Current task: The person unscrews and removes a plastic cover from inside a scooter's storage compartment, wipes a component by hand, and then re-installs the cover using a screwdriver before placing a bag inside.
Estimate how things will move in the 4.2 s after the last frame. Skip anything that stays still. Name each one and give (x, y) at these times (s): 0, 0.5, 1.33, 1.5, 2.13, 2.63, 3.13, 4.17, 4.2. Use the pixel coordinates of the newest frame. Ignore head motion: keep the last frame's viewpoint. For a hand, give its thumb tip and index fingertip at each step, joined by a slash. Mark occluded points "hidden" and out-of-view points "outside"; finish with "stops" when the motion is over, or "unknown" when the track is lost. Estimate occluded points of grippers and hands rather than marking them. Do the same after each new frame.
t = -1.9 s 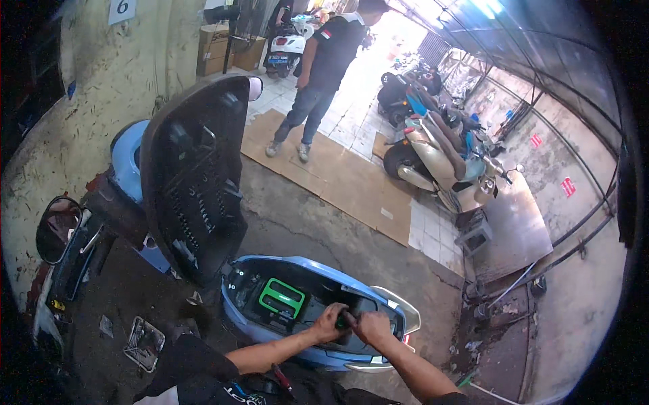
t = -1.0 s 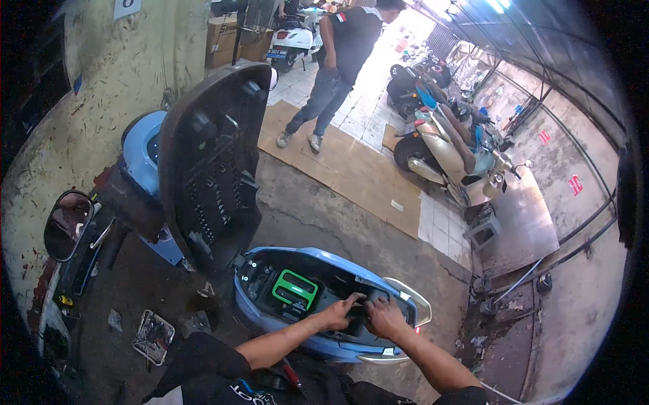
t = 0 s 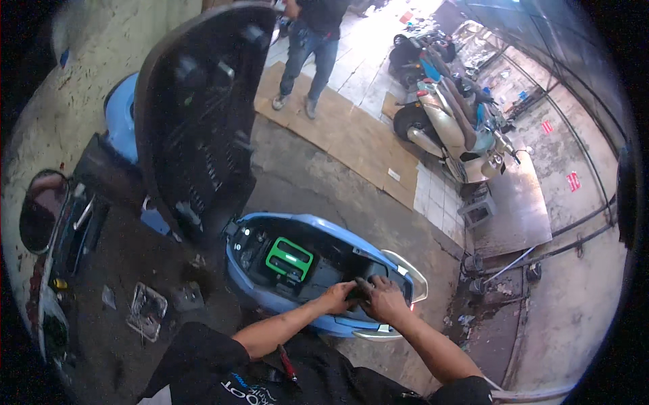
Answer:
long screwdriver with green and black handle: (357, 293) (370, 291) (361, 284) (364, 293) (309, 335) (283, 332) (278, 338) (285, 340) (285, 340)
left hand: (357, 302)/(361, 282) (366, 301)/(369, 282) (361, 292)/(362, 274) (348, 296)/(350, 288) (241, 319)/(233, 316) (202, 301)/(196, 304) (199, 301)/(198, 304) (179, 288)/(182, 288) (181, 287)/(184, 287)
right hand: (361, 293)/(369, 285) (374, 286)/(385, 285) (366, 284)/(377, 280) (374, 297)/(386, 290) (321, 345)/(323, 342) (293, 344)/(294, 341) (286, 349)/(288, 348) (292, 351)/(295, 349) (291, 351)/(294, 349)

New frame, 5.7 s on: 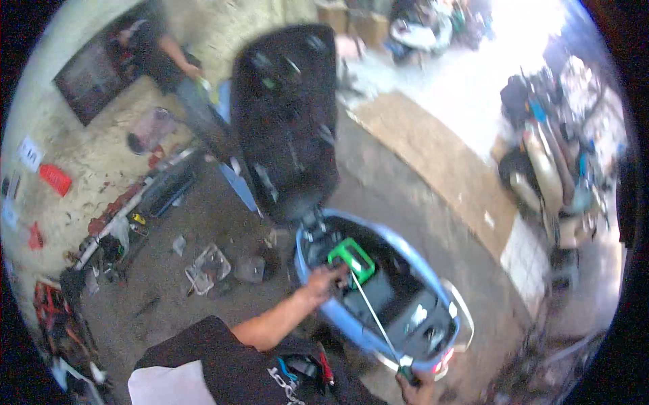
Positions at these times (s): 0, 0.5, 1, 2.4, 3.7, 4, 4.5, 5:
long screwdriver with green and black handle: (393, 350) (395, 282) (421, 304) (457, 304) (448, 267) (447, 264) (452, 267) (456, 265)
left hand: (345, 266)/(345, 271) (348, 227)/(352, 229) (366, 252)/(367, 257) (404, 284)/(403, 277) (426, 270)/(429, 264) (425, 271)/(430, 264) (429, 277)/(431, 271) (430, 272)/(434, 270)
right hand: (399, 376)/(407, 371) (423, 346)/(428, 336) (437, 336)/(443, 327) (439, 293)/(439, 287) (437, 265)/(441, 264) (434, 266)/(441, 261) (461, 265)/(473, 252) (474, 257)/(481, 252)

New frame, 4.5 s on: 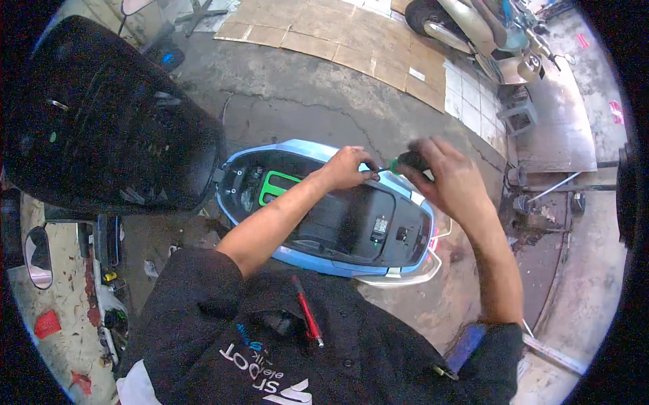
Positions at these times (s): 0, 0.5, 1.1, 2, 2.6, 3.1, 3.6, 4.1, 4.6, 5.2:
long screwdriver with green and black handle: (398, 165) (401, 162) (402, 164) (360, 339) (369, 339) (363, 341) (363, 341) (370, 334) (379, 296) (354, 280)
left hand: (375, 178)/(375, 170) (374, 172)/(378, 167) (293, 191)/(297, 188) (320, 242)/(323, 240) (327, 246)/(334, 246) (322, 248)/(330, 246) (323, 248)/(328, 246) (331, 259)/(339, 262) (331, 257)/(333, 257) (329, 257)/(327, 243)
right hand: (407, 171)/(417, 146) (422, 158)/(430, 147) (422, 164)/(435, 157) (365, 373)/(374, 360) (377, 368)/(386, 356) (368, 371)/(378, 358) (366, 371)/(378, 357) (377, 365)/(387, 348) (391, 315)/(409, 296) (370, 285)/(389, 273)

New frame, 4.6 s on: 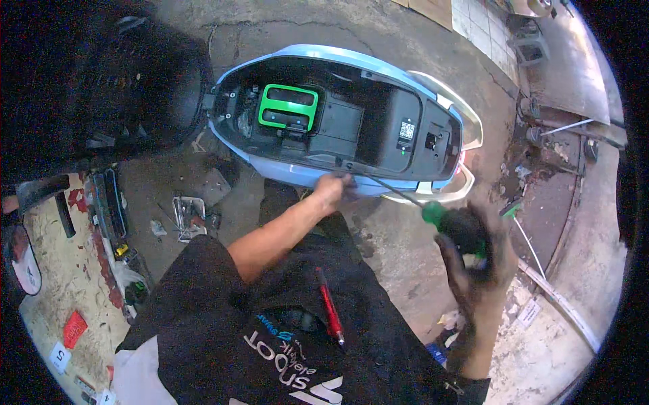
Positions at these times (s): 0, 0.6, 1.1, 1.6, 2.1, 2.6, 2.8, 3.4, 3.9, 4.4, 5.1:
long screwdriver with green and black handle: (430, 211) (402, 184) (414, 190) (399, 183) (403, 176) (404, 185) (403, 191) (403, 192) (400, 214) (398, 203) (403, 215)
left hand: (348, 174)/(350, 174) (346, 174)/(342, 157) (350, 169)/(347, 144) (380, 179)/(386, 173) (381, 172)/(388, 170) (352, 179)/(359, 149) (341, 173)/(344, 149) (343, 171)/(342, 155) stops
right hand: (447, 237)/(471, 207) (424, 191)/(457, 167) (436, 194)/(474, 175) (434, 219)/(461, 192) (435, 213)/(453, 170) (435, 182)/(451, 171) (434, 209)/(442, 180) (434, 202)/(434, 168) (423, 236)/(441, 208) (438, 230)/(445, 200) (437, 227)/(447, 195)

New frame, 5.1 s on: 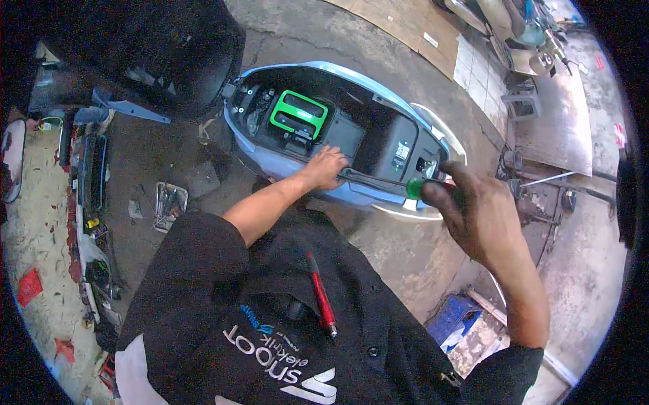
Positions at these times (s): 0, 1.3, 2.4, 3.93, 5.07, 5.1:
long screwdriver with green and black handle: (413, 187) (413, 192) (439, 240) (510, 153) (453, 118) (454, 117)
left hand: (342, 181)/(343, 167) (281, 134)/(280, 135) (394, 111)/(395, 114) (428, 180)/(428, 177) (438, 138)/(437, 126) (443, 140)/(442, 128)
right hand: (439, 197)/(446, 175) (437, 211)/(443, 192) (449, 279)/(455, 273) (507, 158)/(517, 136) (460, 127)/(472, 103) (461, 131)/(471, 101)

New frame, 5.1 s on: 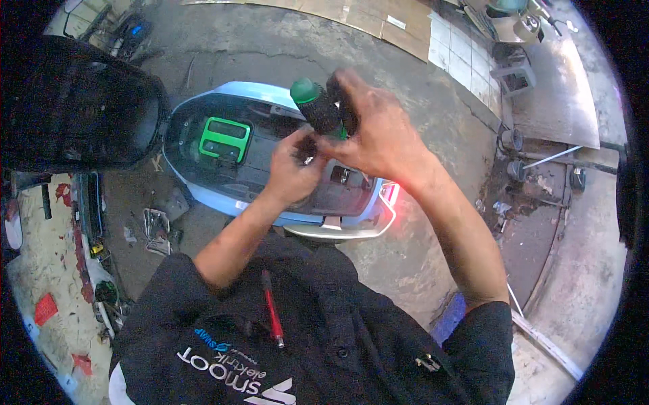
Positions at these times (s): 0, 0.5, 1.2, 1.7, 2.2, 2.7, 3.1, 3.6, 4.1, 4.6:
long screwdriver with green and black handle: (327, 117) (331, 141) (330, 142) (331, 156) hidden hidden hidden hidden hidden hidden
left hand: (329, 150)/(325, 133) (355, 176)/(355, 157) (342, 167)/(334, 103) (365, 177)/(335, 168) (396, 171)/(410, 112) (366, 151)/(375, 94) (378, 152)/(391, 97) (370, 160)/(391, 118) (374, 187)/(398, 144) (382, 174)/(405, 142)
right hand: (321, 138)/(337, 89) (336, 166)/(329, 114) (326, 157)/(336, 123) (332, 185)/(320, 141) (339, 188)/(316, 140) (309, 175)/(285, 135) (316, 182)/(300, 135) (310, 192)/(297, 138) (305, 205)/(298, 148) (302, 192)/(299, 140)

